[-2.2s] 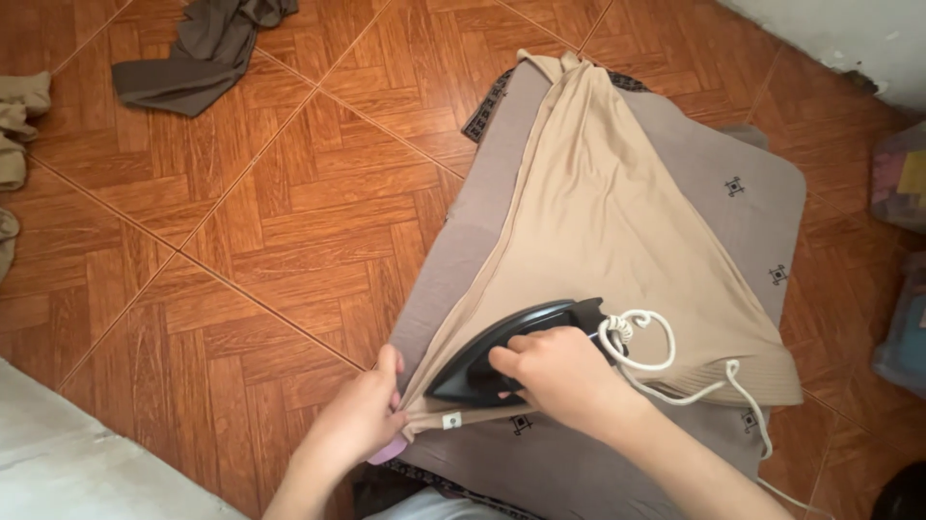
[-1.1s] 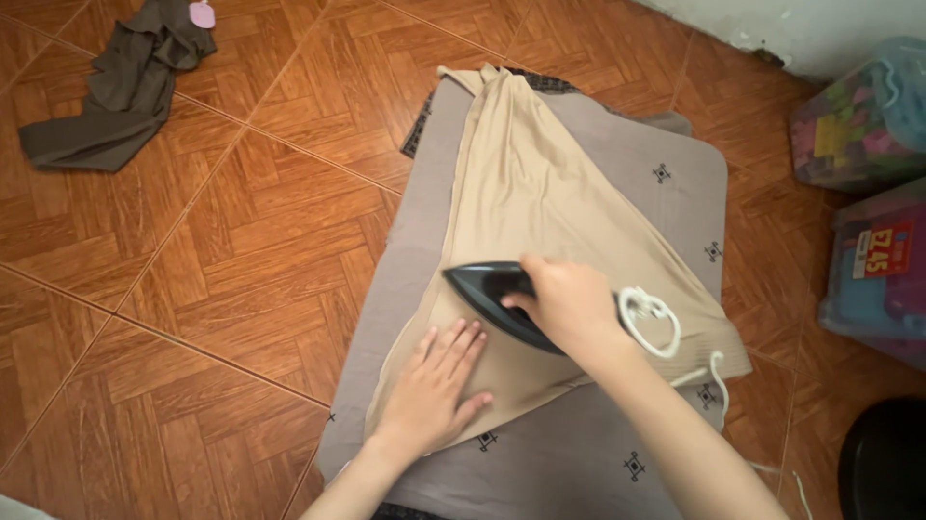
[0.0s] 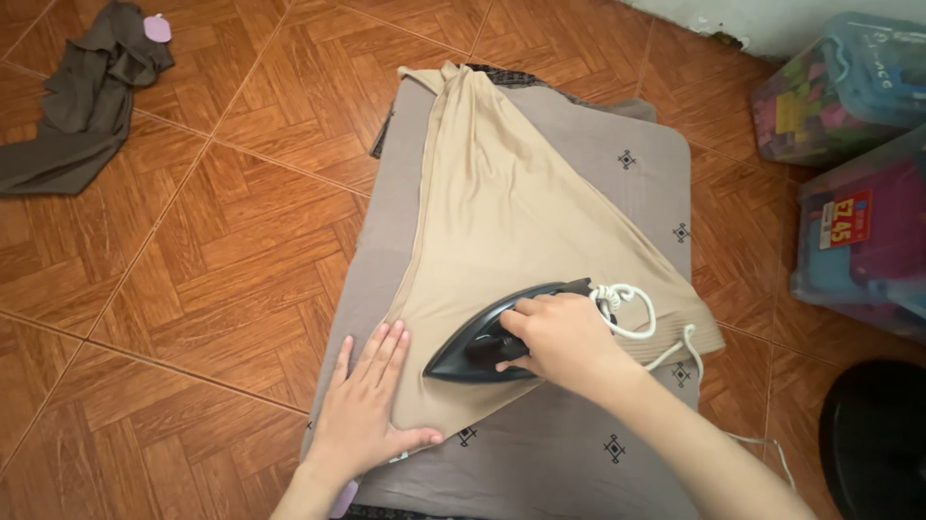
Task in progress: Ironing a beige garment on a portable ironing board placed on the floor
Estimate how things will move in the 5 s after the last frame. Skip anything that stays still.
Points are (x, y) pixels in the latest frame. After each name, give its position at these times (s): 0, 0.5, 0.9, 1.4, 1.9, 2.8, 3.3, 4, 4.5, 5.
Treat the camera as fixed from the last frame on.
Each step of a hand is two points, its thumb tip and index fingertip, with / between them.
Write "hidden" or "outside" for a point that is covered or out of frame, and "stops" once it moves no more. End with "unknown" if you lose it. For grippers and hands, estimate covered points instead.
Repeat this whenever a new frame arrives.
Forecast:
black iron with white cord: (512, 337) (579, 308) (501, 302) (474, 296) (469, 305) (454, 337) (473, 342) (456, 368) (428, 385) (466, 317)
beige garment: (514, 253) (514, 253) (514, 253) (514, 253) (514, 253) (495, 242) (488, 249) (490, 253) (485, 252) (495, 247)
left hand: (444, 440)/(401, 330) (445, 440)/(398, 330) (445, 441)/(386, 329) (439, 436)/(394, 329) (411, 432)/(383, 346) (373, 466)/(345, 466) (361, 385)/(351, 379) (371, 393)/(359, 372) (350, 400)/(343, 382) (346, 398)/(343, 391)
right hand: (505, 370)/(519, 332) (570, 336)/(592, 303) (479, 309)/(506, 277) (485, 309)/(472, 259) (443, 317)/(473, 285) (440, 379)/(467, 341) (468, 386)/(484, 347) (457, 421)/(463, 380) (423, 440)/(440, 396) (437, 317)/(474, 291)

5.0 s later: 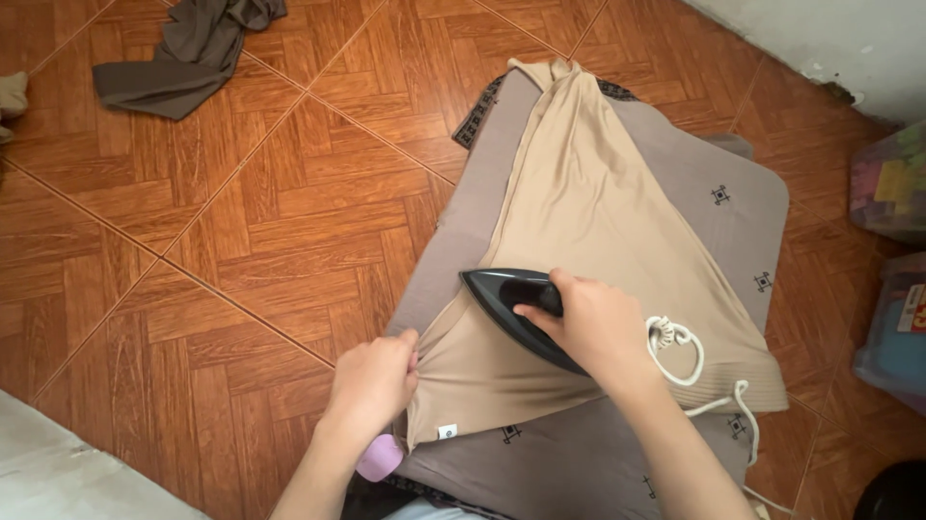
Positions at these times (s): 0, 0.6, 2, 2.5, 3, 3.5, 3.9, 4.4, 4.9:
black iron with white cord: (547, 318) (541, 322) (506, 368) (507, 366) (506, 334) (574, 310) (575, 309) (571, 313) (573, 303)
left hand: (409, 368)/(408, 360) (407, 372)/(406, 364) (454, 302)/(449, 296) (412, 352)/(421, 300) (418, 428)/(386, 307) (501, 387)/(497, 320) (520, 393)/(492, 320) (519, 396)/(483, 321) (512, 399)/(470, 323)
right hand: (520, 311)/(560, 295) (518, 323)/(550, 303) (498, 421)/(511, 381) (495, 417)/(514, 375) (477, 344)/(512, 319) (552, 297)/(597, 291) (553, 295)/(593, 284) (549, 311)/(580, 290) (550, 293)/(589, 283)

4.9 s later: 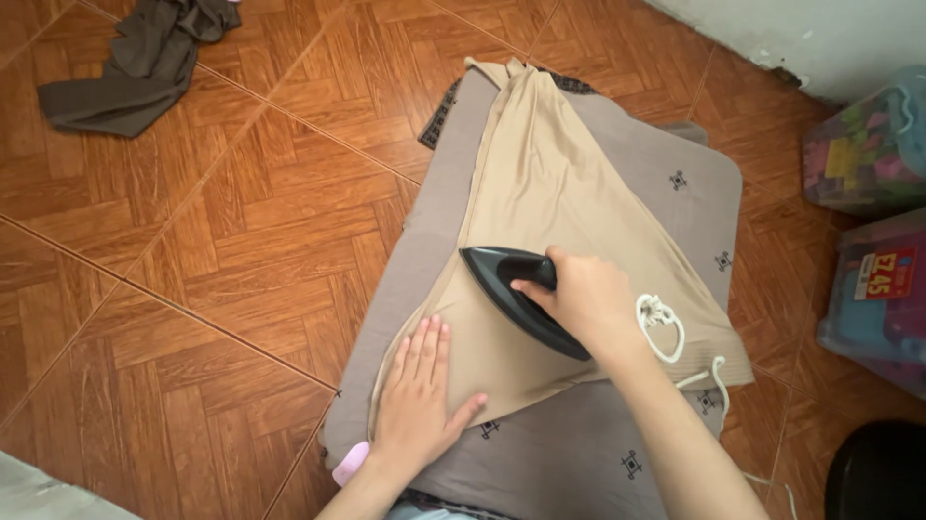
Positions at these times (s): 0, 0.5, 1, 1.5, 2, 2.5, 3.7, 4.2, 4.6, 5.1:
black iron with white cord: (538, 298) (486, 345) (498, 363) (560, 344) (553, 295) (624, 331) (654, 334) (634, 332) (611, 309) (574, 297)
left hand: (485, 397)/(440, 325) (432, 372)/(382, 297) (429, 315)/(461, 274) (461, 421)/(439, 326) (480, 404)/(455, 314) (521, 394)/(495, 321) (527, 405)/(495, 318) (523, 400)/(487, 317) (508, 395)/(474, 319) (502, 393)/(463, 319)
right hand: (515, 289)/(552, 277) (466, 373)/(488, 342) (492, 412)/(506, 375) (552, 387)/(569, 351) (534, 291)/(572, 268) (611, 350)/(637, 323) (634, 345)/(665, 336) (610, 349)/(642, 339) (578, 285)/(615, 293) (547, 261)/(582, 274)

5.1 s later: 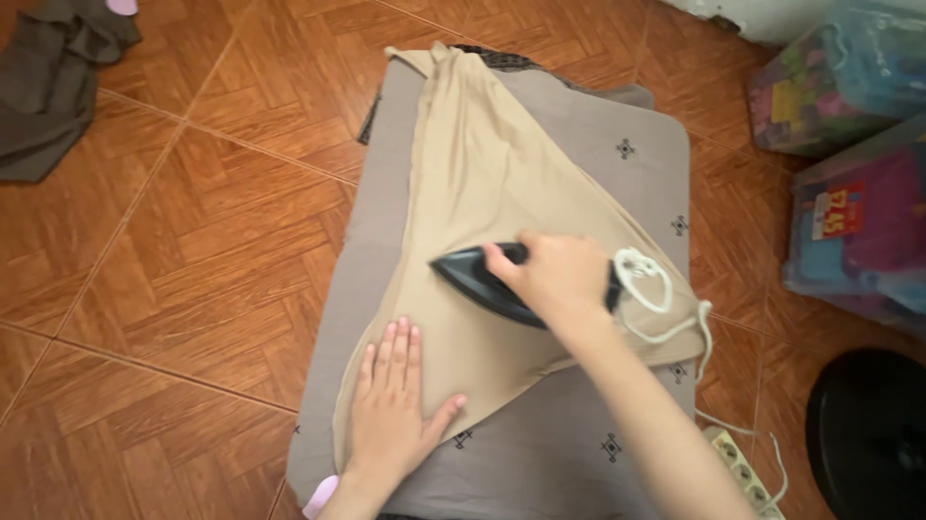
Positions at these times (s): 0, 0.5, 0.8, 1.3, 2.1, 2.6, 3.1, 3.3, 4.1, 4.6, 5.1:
black iron with white cord: (521, 283) (520, 286) (508, 299) (498, 290) (456, 329) (449, 331) (468, 334) (425, 365) (419, 384) (421, 330) (422, 382)
left hand: (462, 396)/(409, 327) (466, 395)/(399, 326) (465, 395)/(395, 326) (464, 395)/(392, 326) (338, 415)/(299, 335) (376, 389)/(367, 378) (359, 398)/(346, 380) (358, 372)/(348, 355) (372, 480)/(281, 336) (399, 439)/(305, 338) (372, 436)/(268, 321)
right hand: (486, 251)/(526, 258) (476, 265)/(530, 262) (466, 286)/(513, 280) (459, 265)/(507, 265) (412, 332)/(464, 309) (406, 348)/(448, 317) (442, 374)/(474, 332) (401, 424)/(428, 374) (399, 452)/(430, 402) (377, 347)/(421, 312) (395, 444)/(424, 399)

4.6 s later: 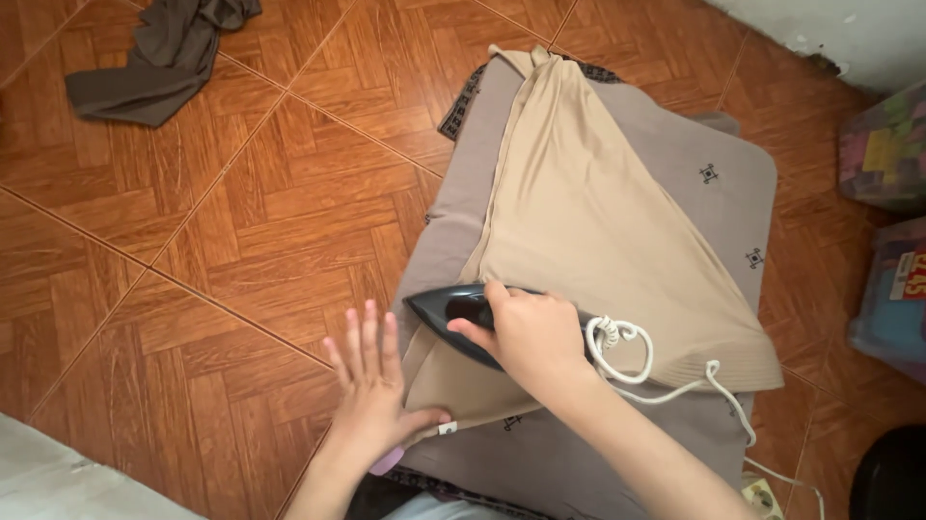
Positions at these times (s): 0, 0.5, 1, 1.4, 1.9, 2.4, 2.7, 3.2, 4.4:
black iron with white cord: (495, 324) (487, 372) (582, 333) (559, 298) (585, 306) (601, 306) (607, 309) (576, 303) (527, 345)
left hand: (448, 424)/(385, 310) (436, 411)/(363, 286) (502, 415)/(471, 337) (501, 415)/(478, 338) (502, 415)/(482, 338) (499, 413)/(479, 338) (499, 412)/(479, 337) (498, 413)/(475, 337) (465, 421)/(399, 332)
right hand: (453, 331)/(497, 307) (454, 425)/(487, 389) (542, 334)/(585, 320) (526, 285)/(567, 275) (554, 292)/(596, 277) (568, 293)/(606, 269) (577, 293)/(617, 270) (551, 296)/(582, 274) (505, 376)/(532, 343)

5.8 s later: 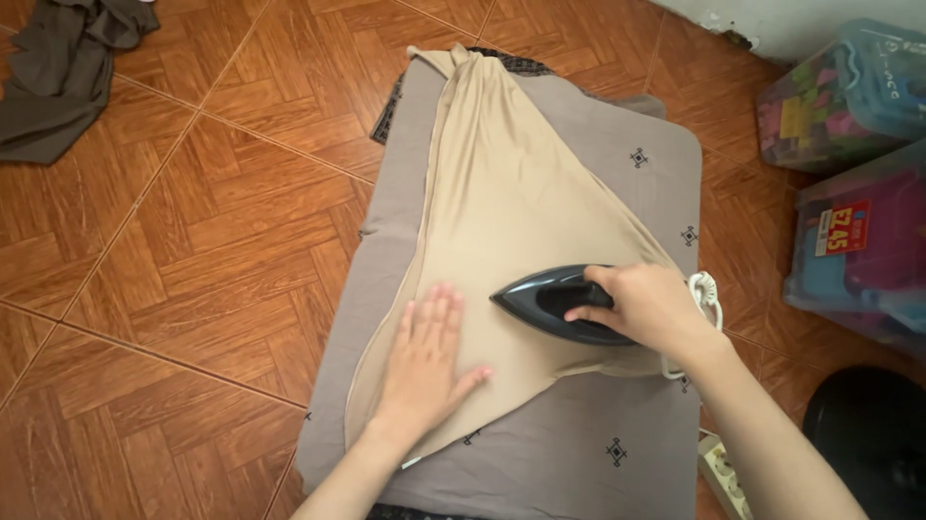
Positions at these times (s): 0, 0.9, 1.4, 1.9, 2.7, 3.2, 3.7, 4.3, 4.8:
black iron with white cord: (586, 305) (592, 287) (533, 275) (571, 280) (557, 281) (518, 285) (520, 274) (506, 267) (461, 348)
left hand: (493, 368)/(451, 292) (486, 362)/(434, 287) (485, 363)/(434, 288) (484, 361)/(433, 288) (481, 363)/(435, 290) (481, 364)/(424, 290) (479, 365)/(419, 291) (477, 364)/(416, 290) (322, 356)/(287, 312)
right hand: (566, 317)/(595, 290) (574, 288)/(602, 264) (507, 275)/(536, 245) (544, 281)/(575, 254) (532, 278)/(564, 252) (494, 288)/(523, 258) (489, 273)/(523, 246) (476, 266)/(513, 242) (436, 385)/(459, 347)

